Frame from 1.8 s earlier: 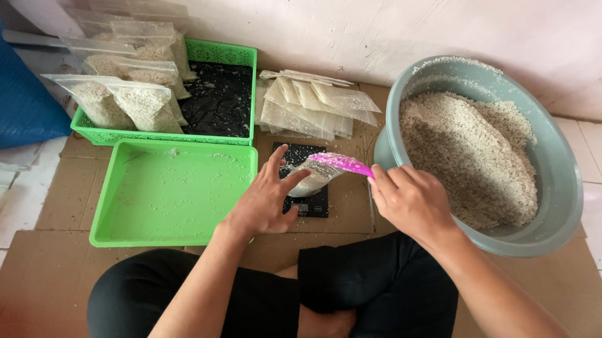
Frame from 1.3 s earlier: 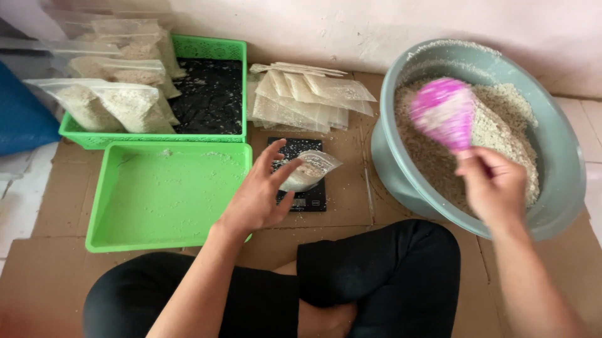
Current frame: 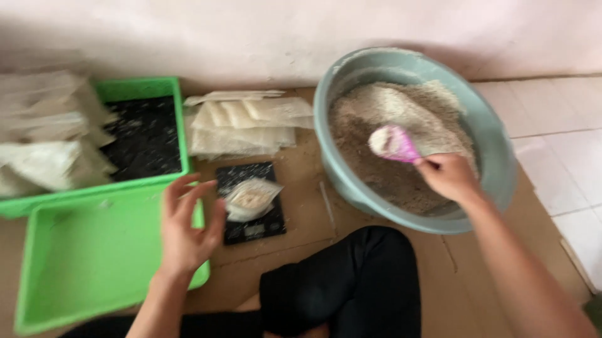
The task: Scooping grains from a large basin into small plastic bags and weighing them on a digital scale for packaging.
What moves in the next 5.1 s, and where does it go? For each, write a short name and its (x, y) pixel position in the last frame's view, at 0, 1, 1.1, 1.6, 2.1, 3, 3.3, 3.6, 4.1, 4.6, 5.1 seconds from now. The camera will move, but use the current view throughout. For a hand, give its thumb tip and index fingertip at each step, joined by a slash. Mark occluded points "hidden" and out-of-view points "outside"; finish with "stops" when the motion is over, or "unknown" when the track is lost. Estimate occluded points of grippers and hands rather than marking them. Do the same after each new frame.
pink plastic scoop: (399, 147) (282, 177) (279, 183) (318, 156) (386, 160) (394, 154) (388, 150) (318, 163) (278, 171) (276, 177) (402, 153)
left hand: (222, 201)/(212, 182) (235, 246)/(238, 202) (235, 247)/(237, 201) (233, 220)/(236, 194) (213, 186)/(196, 164) (220, 198)/(214, 177) (225, 206)/(214, 177) (230, 213)/(223, 180) (244, 235)/(241, 198) (244, 234)/(240, 195) (241, 222)/(235, 187)
right hand: (419, 162)/(419, 162) (307, 188)/(306, 183) (305, 193)/(304, 187) (346, 175)/(348, 170) (404, 169)/(405, 181) (414, 169)/(411, 171) (410, 173)/(413, 169) (345, 181)/(345, 177) (299, 179)/(300, 176) (309, 189)/(306, 183) (423, 170)/(419, 181)

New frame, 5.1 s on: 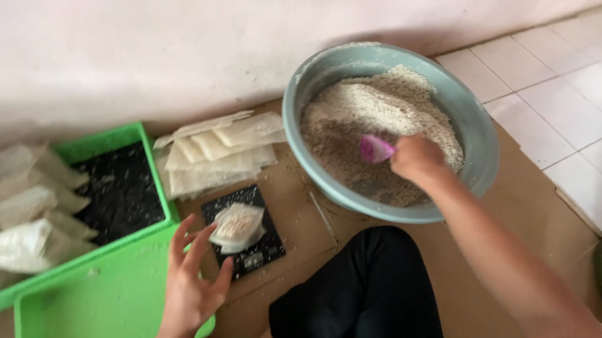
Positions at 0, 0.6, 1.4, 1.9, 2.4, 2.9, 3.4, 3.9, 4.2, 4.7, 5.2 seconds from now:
pink plastic scoop: (380, 149) (366, 157) (399, 148) (394, 156) (388, 148) (268, 193) (246, 212) (281, 188) (391, 141) (428, 140) (398, 146)
left hand: (231, 261)/(216, 227) (215, 247)/(199, 217) (213, 274)/(198, 244) (217, 266)/(198, 230) (220, 266)/(204, 225) (225, 275)/(214, 229) (223, 277)/(214, 231) (225, 273)/(210, 224) (242, 303)/(232, 266) (248, 307)/(253, 261) (263, 311)/(270, 276)
right hand: (405, 162)/(403, 174) (384, 164)/(388, 171) (420, 163)/(427, 166) (419, 169)/(421, 170) (414, 165)/(417, 165) (298, 207)/(297, 203) (282, 213)/(275, 208) (312, 195)/(309, 188) (411, 165)/(415, 155) (444, 165)/(449, 158) (423, 163)/(421, 154)

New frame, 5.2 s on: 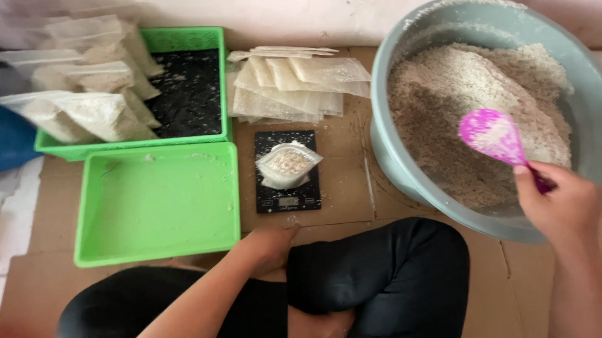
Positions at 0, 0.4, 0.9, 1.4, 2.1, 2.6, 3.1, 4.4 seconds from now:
pink plastic scoop: (497, 142) (457, 154) (439, 149) (496, 148) (346, 139) (334, 137) (309, 156) (422, 146)
left hand: (284, 253)/(299, 225) (289, 247)/(298, 219) (286, 238)/(277, 238) (285, 213)/(250, 170) (259, 176)/(253, 154) (259, 163)/(257, 159) (258, 163)/(257, 161) (248, 155)/(235, 144)
right hand: (520, 171)/(522, 162) (486, 170)/(487, 183) (462, 160)/(459, 172) (526, 176)/(525, 176) (378, 165)/(377, 161) (367, 157)/(366, 152) (347, 174)/(344, 165) (435, 150)/(456, 164)

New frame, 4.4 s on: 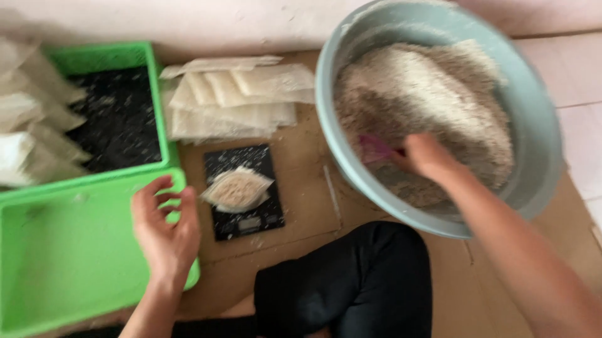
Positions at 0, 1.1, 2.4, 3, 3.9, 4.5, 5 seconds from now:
pink plastic scoop: (377, 150) (429, 163) (408, 168) (342, 157) (431, 137) (386, 172) (386, 172)
left hand: (187, 189)/(171, 179) (184, 205)/(178, 191) (211, 195)/(208, 192) (206, 196)/(204, 192) (209, 196)/(208, 188) (212, 200)/(212, 193) (211, 196)/(211, 196)
right hand: (389, 154)/(411, 165) (457, 180)/(457, 183) (425, 187)/(429, 186) (378, 183)/(377, 173) (454, 162)/(458, 167) (285, 197)/(277, 177) (270, 182)/(267, 181)

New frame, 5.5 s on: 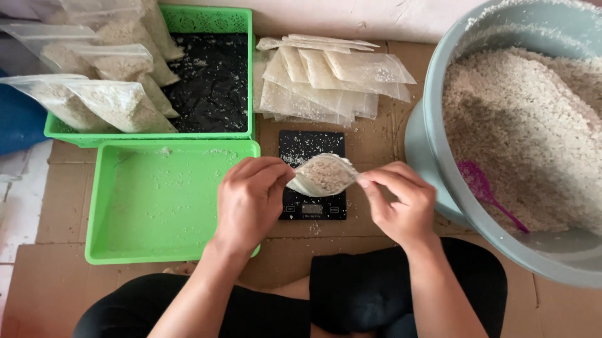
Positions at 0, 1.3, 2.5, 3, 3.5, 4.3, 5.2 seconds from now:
left hand: (289, 172)/(291, 177) (281, 176)/(284, 168) (324, 193)/(308, 136) (323, 186)/(303, 132) (320, 189)/(302, 132) (317, 191)/(301, 136) (297, 190)/(292, 139)
right hand: (365, 175)/(361, 179) (362, 180)/(363, 164) (333, 187)/(337, 164) (334, 180)/(333, 172) (330, 182)/(333, 177) stops

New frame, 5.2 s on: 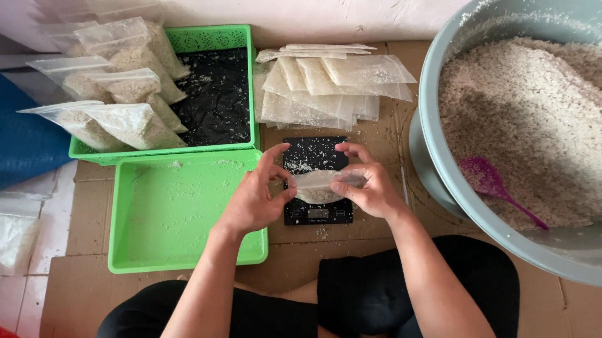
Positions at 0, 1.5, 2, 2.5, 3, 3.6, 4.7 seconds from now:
left hand: (297, 194)/(289, 145) (300, 191)/(295, 147) (303, 191)/(299, 151) (308, 191)/(303, 155) (311, 193)/(305, 155) (314, 192)/(302, 154) (316, 193)/(302, 154)
right hand: (331, 186)/(330, 182) (329, 186)/(332, 180) (329, 186)/(331, 181) (329, 186)/(332, 182) (326, 190)/(330, 183) (321, 197)/(326, 186) (333, 192)/(336, 186)

